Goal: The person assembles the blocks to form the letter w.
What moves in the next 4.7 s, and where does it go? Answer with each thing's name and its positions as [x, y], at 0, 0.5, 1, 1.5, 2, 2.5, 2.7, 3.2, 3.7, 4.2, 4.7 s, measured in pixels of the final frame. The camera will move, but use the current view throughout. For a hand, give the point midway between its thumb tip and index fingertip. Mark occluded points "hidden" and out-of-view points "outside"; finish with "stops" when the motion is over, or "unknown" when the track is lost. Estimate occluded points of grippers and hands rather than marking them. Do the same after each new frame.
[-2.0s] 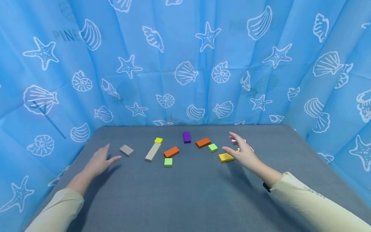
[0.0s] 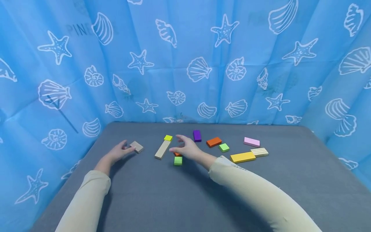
short plain wooden block: [136, 146] [136, 146] [136, 147] [137, 147] [137, 147] [135, 148] [135, 148] [140, 151] [148, 160] stops
orange rectangular block: [177, 153] [177, 153] [177, 153] [185, 148] stops
left hand: [133, 144] [137, 145] [138, 145] [138, 146] [139, 147] [137, 148] [137, 149] [142, 150] [150, 158] stops
right hand: [176, 142] [169, 145] [165, 148] [167, 141] [167, 146] [166, 148] [167, 148] [168, 148] [168, 148] [168, 148] [169, 151]

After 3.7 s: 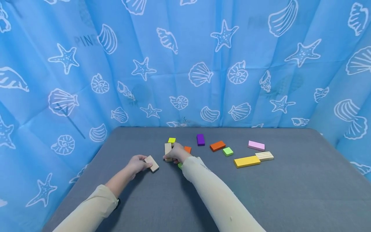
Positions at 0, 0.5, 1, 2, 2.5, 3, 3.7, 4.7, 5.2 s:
long plain wooden block: [168, 152] [168, 151] [168, 151] [165, 148] [169, 151] [166, 171] [160, 179] stops
right hand: [171, 152] [171, 152] [172, 155] [174, 150] [177, 155] [170, 177] [163, 186] [164, 181] [163, 181]

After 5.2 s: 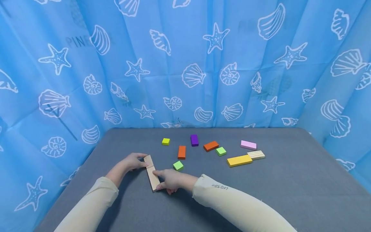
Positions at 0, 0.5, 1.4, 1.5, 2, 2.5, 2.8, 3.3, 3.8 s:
left hand: [151, 161] [151, 157] [156, 167] stops
right hand: [157, 181] [157, 181] [172, 171] [174, 168] [179, 163] [181, 162] [182, 162] [182, 164] [183, 168]

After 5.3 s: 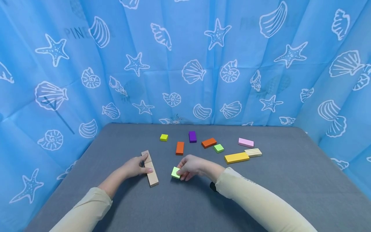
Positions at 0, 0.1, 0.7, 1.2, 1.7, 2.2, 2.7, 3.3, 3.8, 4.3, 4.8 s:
green square block: [176, 173] [175, 175] [172, 181] [166, 183] [165, 186] stops
right hand: [180, 173] [180, 175] [176, 181] [170, 183] [168, 184] [168, 185] [166, 184] [165, 184] [167, 182] [174, 167] [183, 151]

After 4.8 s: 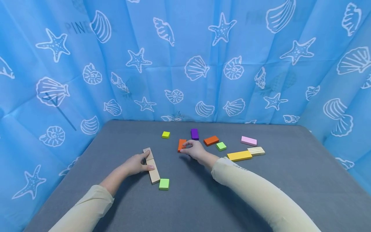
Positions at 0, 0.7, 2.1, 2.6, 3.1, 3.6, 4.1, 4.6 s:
orange rectangular block: [182, 146] [182, 146] [184, 150] [182, 154] [180, 162] [178, 168] [176, 171] [175, 171]
right hand: [185, 149] [187, 143] [188, 146] [186, 151] [183, 158] [181, 164] [180, 167] [179, 168]

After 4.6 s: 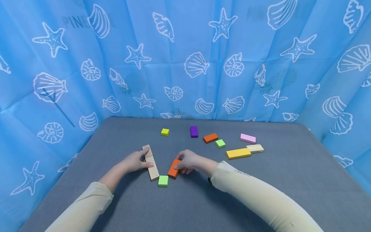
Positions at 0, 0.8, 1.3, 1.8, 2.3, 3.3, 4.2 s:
right hand: [178, 166] [179, 167] [180, 167] [179, 167] [184, 162] [204, 140] [216, 133]

